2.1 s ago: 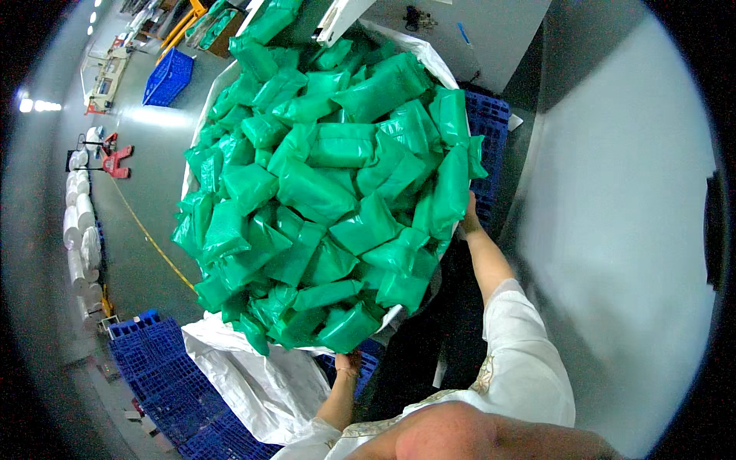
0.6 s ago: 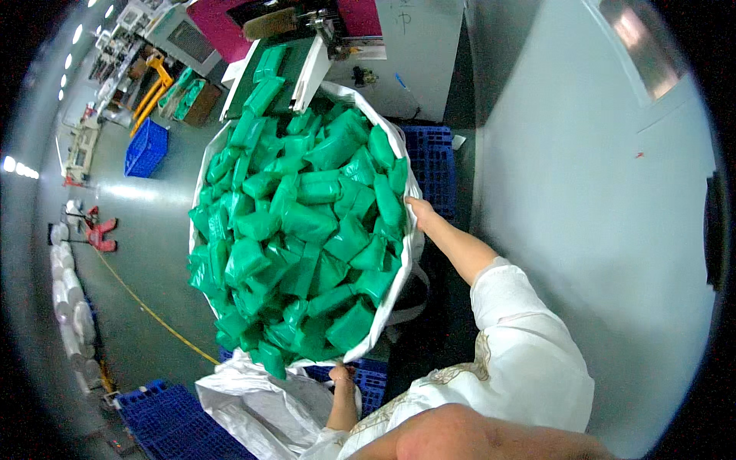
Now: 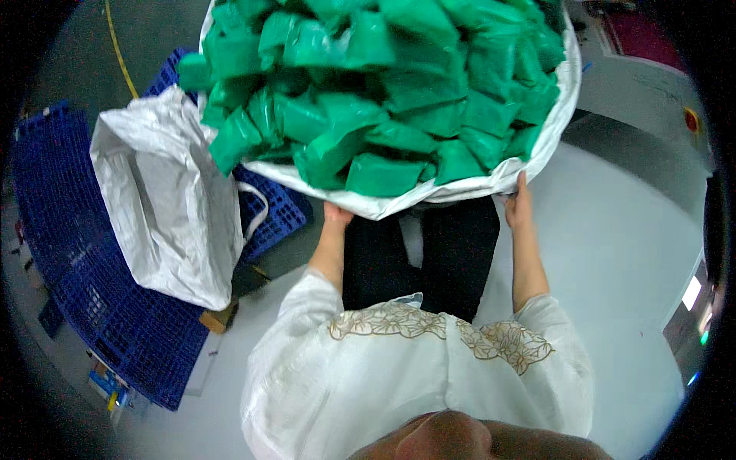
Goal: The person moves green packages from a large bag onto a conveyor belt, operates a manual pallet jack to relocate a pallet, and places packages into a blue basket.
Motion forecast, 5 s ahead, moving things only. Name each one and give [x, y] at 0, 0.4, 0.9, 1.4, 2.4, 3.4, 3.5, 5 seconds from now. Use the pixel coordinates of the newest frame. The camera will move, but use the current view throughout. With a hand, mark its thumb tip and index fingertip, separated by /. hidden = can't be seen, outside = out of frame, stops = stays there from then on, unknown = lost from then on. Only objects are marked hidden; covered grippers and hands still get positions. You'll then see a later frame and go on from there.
white bulk bag of green packages: [385, 103] [392, 112] [367, 117] [394, 80] [387, 43] [318, 30] [351, 35] outside
left hand: [326, 182]/[342, 172] [329, 169]/[337, 160] [321, 177]/[331, 172] [291, 174]/[302, 193] [273, 121]/[288, 122] [233, 88]/[253, 99] [235, 81]/[256, 91] unknown
right hand: [522, 172]/[510, 168] [506, 187]/[496, 180] [489, 185]/[483, 180] [493, 179]/[485, 173] [465, 243]/[459, 259] [276, 159]/[291, 143] [265, 176]/[279, 163] outside

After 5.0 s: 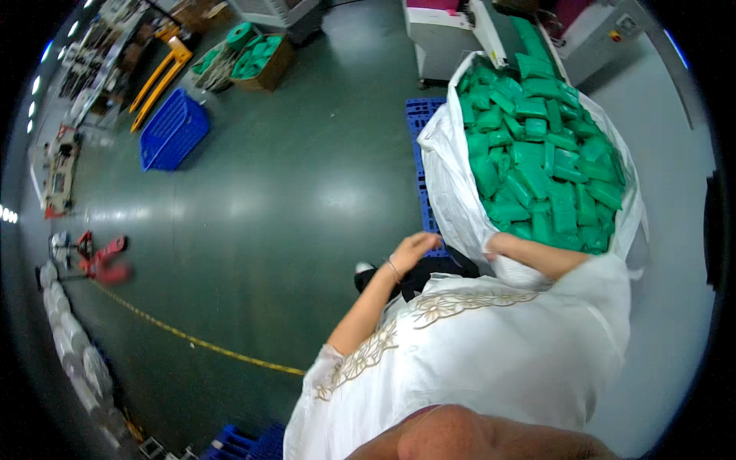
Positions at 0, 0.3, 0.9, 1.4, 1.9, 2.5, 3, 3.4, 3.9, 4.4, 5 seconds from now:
white bulk bag of green packages: [529, 172] [528, 184] [514, 201] [494, 199] [524, 184] [527, 170] [527, 161] [521, 162] [529, 169] [512, 160] [521, 159]
left hand: [436, 241]/[443, 242] [400, 173]/[402, 182] [427, 116]/[426, 123] [458, 72]/[463, 92] [471, 63]/[461, 69] [450, 45]/[436, 47] [445, 33]/[432, 34] [446, 34]/[431, 34] [435, 35]/[425, 35] [445, 29]/[437, 30] [436, 30]/[428, 30]
right hand: [475, 251]/[472, 251] [512, 320]/[516, 319] [416, 171]/[417, 178] [410, 113]/[407, 121] [428, 66]/[422, 71] [512, 40]/[516, 45] [545, 71]/[552, 75] [530, 185]/[533, 193] [558, 114]/[562, 117] [506, 108]/[513, 122] [538, 120]/[544, 122]

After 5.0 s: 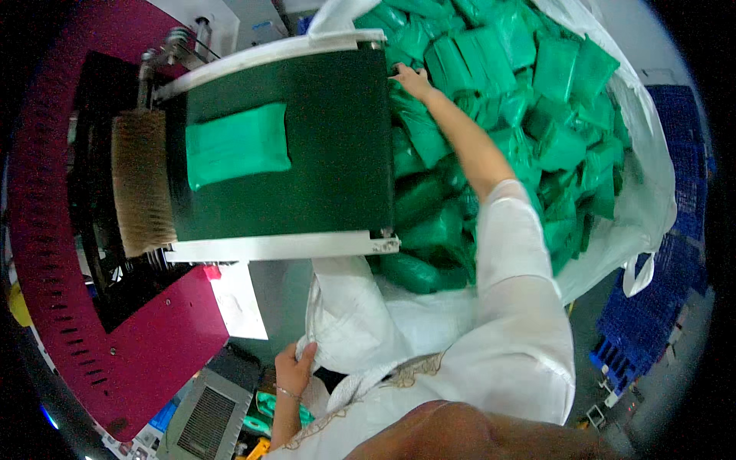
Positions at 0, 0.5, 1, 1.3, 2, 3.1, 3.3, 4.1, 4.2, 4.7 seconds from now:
white bulk bag of green packages: [495, 167] [500, 187] [493, 170] [481, 184] [476, 132] [497, 131] stops
left hand: [313, 346]/[308, 348] [315, 340]/[316, 344] [304, 340]/[300, 341] [299, 335]/[294, 337] [324, 302]/[301, 291] [308, 399]/[283, 387] [333, 391]/[320, 381] [404, 403]/[398, 404] [433, 390]/[431, 390] [518, 382]/[518, 377]
right hand: [397, 94]/[395, 79] [442, 299]/[435, 283] [418, 76]/[418, 54] [492, 107]/[520, 93] [558, 185]/[571, 168] [529, 342]/[550, 329] [542, 295]/[575, 272] [579, 131]/[588, 111] [610, 150]/[612, 133] [339, 443]/[322, 451]

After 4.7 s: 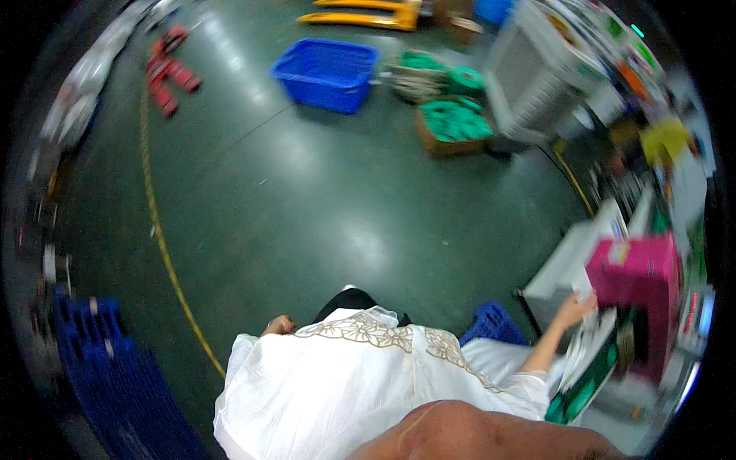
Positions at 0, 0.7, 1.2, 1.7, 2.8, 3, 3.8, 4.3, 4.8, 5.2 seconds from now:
red pallet jack: [167, 78] [167, 78] [167, 78] [167, 78] [167, 78] [151, 34] [136, 36] [130, 44] [128, 42] [131, 34]
left hand: [295, 324]/[292, 323] [214, 174]/[215, 180] [167, 92]/[166, 96] [175, 45]/[178, 46] [141, 26]/[138, 25] [130, 40]/[128, 43] [127, 46]/[127, 46] [135, 38]/[136, 38] [135, 29]/[136, 30] [140, 23]/[141, 24]
right hand: [580, 292]/[594, 291] [380, 99]/[390, 103] [269, 89]/[271, 91] [207, 31]/[210, 32] [151, 31]/[152, 32] [133, 35]/[132, 36] [128, 41]/[126, 43] [137, 30]/[139, 29] [130, 34]/[130, 36] [129, 36]/[127, 39]

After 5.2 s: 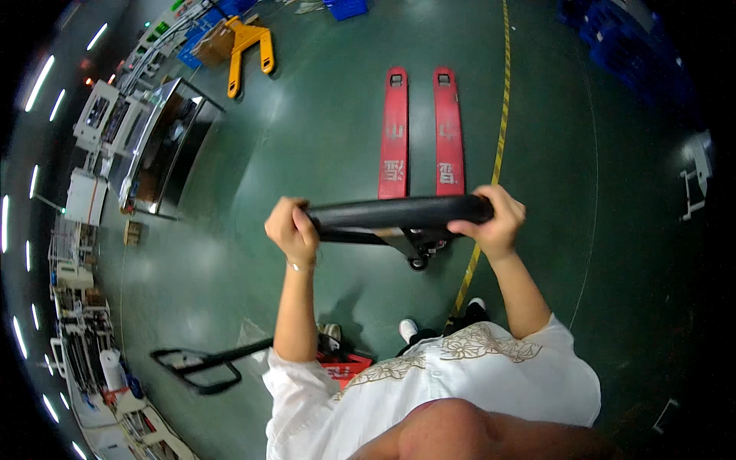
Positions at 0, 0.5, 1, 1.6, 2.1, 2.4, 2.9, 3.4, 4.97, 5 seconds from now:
red pallet jack: [420, 195] [392, 100] [394, 8] outside outside outside outside outside outside outside
left hand: [298, 206]/[305, 204] [307, 131]/[308, 133] [318, 13]/[319, 20] outside outside outside outside outside outside outside
right hand: [446, 222]/[479, 193] [457, 136]/[476, 122] [407, 5]/[422, 7] outside outside outside outside outside outside outside

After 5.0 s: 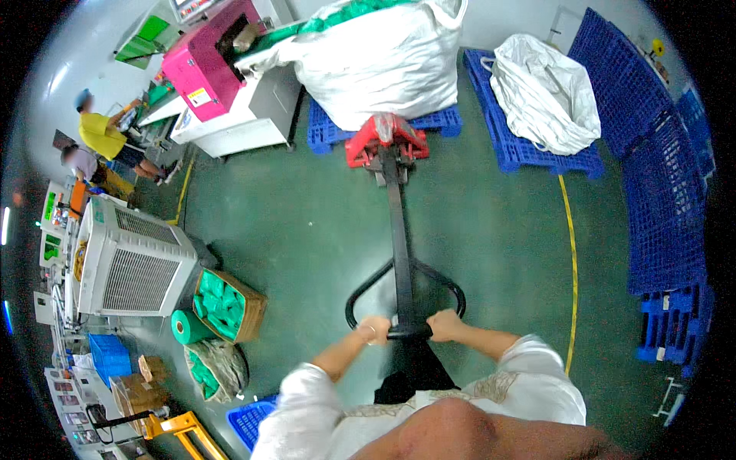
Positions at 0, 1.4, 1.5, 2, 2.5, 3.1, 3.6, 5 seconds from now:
red pallet jack: [388, 147] [359, 131] [360, 136] [353, 139] [362, 135] [368, 138] [352, 129] [359, 98]
left hand: [384, 338]/[383, 332] [376, 332]/[378, 322] [378, 338]/[381, 330] [373, 304]/[371, 290] [368, 285]/[360, 269] [362, 337]/[360, 326] [365, 324]/[377, 318] [286, 41]/[278, 35]
right hand: [434, 334]/[435, 323] [432, 330]/[435, 321] [430, 336]/[432, 328] [437, 295]/[440, 286] [431, 288]/[436, 281] [421, 331]/[427, 322] [439, 326]/[442, 321] [421, 7]/[449, 17]

